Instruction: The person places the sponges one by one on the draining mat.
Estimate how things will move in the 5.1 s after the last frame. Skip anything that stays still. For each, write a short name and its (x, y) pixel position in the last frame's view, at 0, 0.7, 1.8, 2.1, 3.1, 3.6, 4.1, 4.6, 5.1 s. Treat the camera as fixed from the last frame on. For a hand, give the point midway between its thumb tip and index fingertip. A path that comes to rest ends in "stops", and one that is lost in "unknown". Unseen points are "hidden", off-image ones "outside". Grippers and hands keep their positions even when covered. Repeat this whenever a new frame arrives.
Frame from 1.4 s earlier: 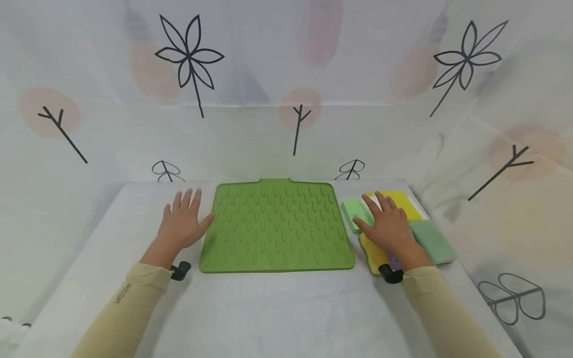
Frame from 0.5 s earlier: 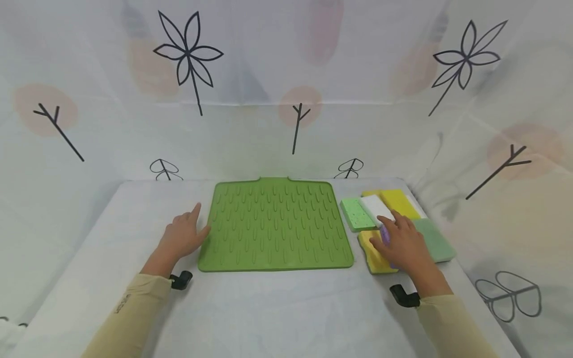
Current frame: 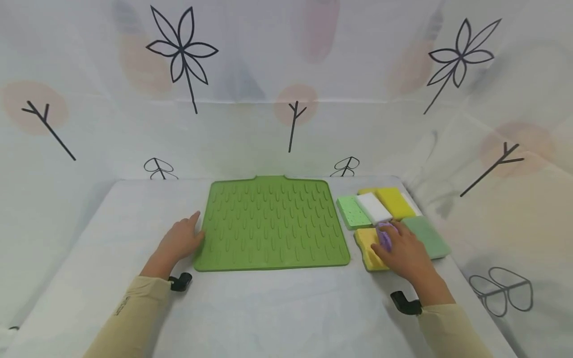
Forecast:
purple sponge: (388, 238) (390, 238) (373, 225) (361, 223) (318, 219) (301, 218) (286, 220) (267, 222) (255, 227)
left hand: (206, 222) (207, 232) stops
right hand: (386, 238) (393, 245) (381, 232) (369, 228) (325, 224) (307, 223) (291, 225) (272, 228) (259, 231)

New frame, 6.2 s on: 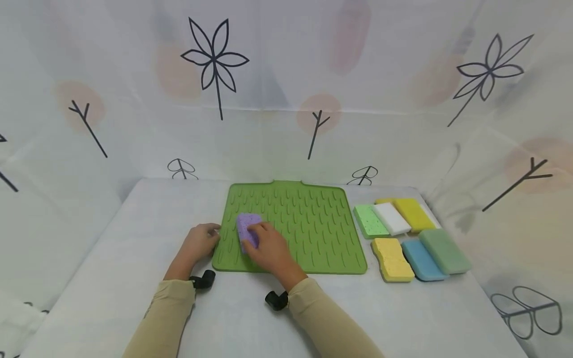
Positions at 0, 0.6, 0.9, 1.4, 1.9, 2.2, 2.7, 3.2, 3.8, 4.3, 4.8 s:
purple sponge: (251, 232) (244, 233) (242, 234) (235, 236) stops
right hand: (253, 235) (246, 236) (242, 236) (238, 240) (238, 241) (247, 233) (271, 225) (294, 222) (316, 218) (337, 213) (358, 211)

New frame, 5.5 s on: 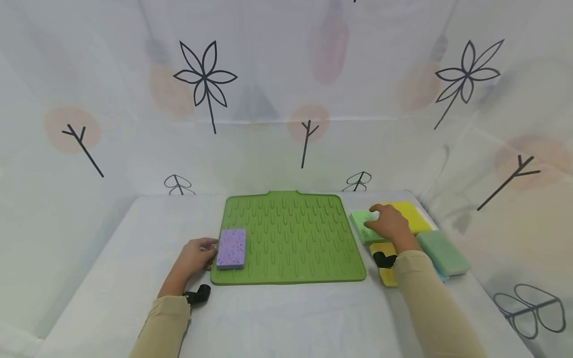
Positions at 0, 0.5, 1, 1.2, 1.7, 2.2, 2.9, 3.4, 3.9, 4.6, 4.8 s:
white sponge: (386, 225) (386, 224) (387, 222) (386, 222) (380, 217) (363, 215) (335, 212) (316, 212) (302, 212) (282, 209) (276, 209)
right hand: (377, 217) (388, 220) (391, 223) (390, 221) (383, 216) (369, 214) (342, 211) (324, 212) (309, 211) (290, 208) (283, 209)

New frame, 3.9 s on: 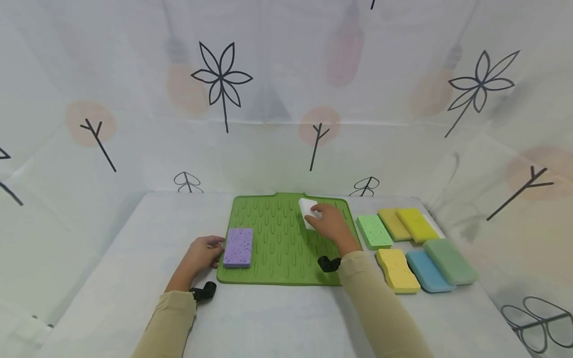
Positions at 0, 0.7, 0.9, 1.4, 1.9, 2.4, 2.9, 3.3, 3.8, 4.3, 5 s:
white sponge: (311, 214) (292, 210) (286, 210) (273, 211) (262, 210) (252, 210) (245, 210) (243, 212) stops
right hand: (317, 213) (298, 210) (291, 210) (278, 211) (266, 209) (257, 209) (251, 210) (248, 212) (254, 222) (256, 213) (276, 211)

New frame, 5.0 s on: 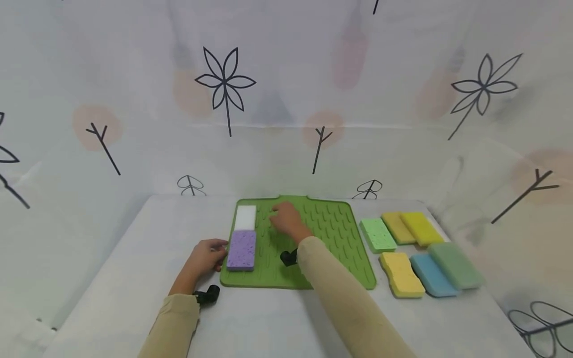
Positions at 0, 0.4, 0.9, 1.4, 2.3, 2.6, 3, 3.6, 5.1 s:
right hand: (279, 214) (293, 212) (314, 210) (336, 212) (376, 213) (387, 214) (403, 214) (417, 220) (425, 221)

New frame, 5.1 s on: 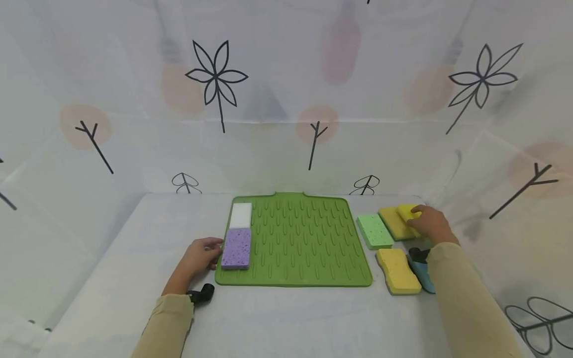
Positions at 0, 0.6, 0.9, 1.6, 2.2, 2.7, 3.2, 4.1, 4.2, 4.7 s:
bright yellow rectangular sponge: (416, 220) (410, 213) (403, 211) (388, 209) (372, 207) (358, 207) (343, 208) (318, 209) (316, 208) (304, 208)
right hand: (422, 217) (414, 212) (409, 211) (392, 208) (377, 206) (363, 205) (348, 206) (325, 207) (323, 207) (311, 206)

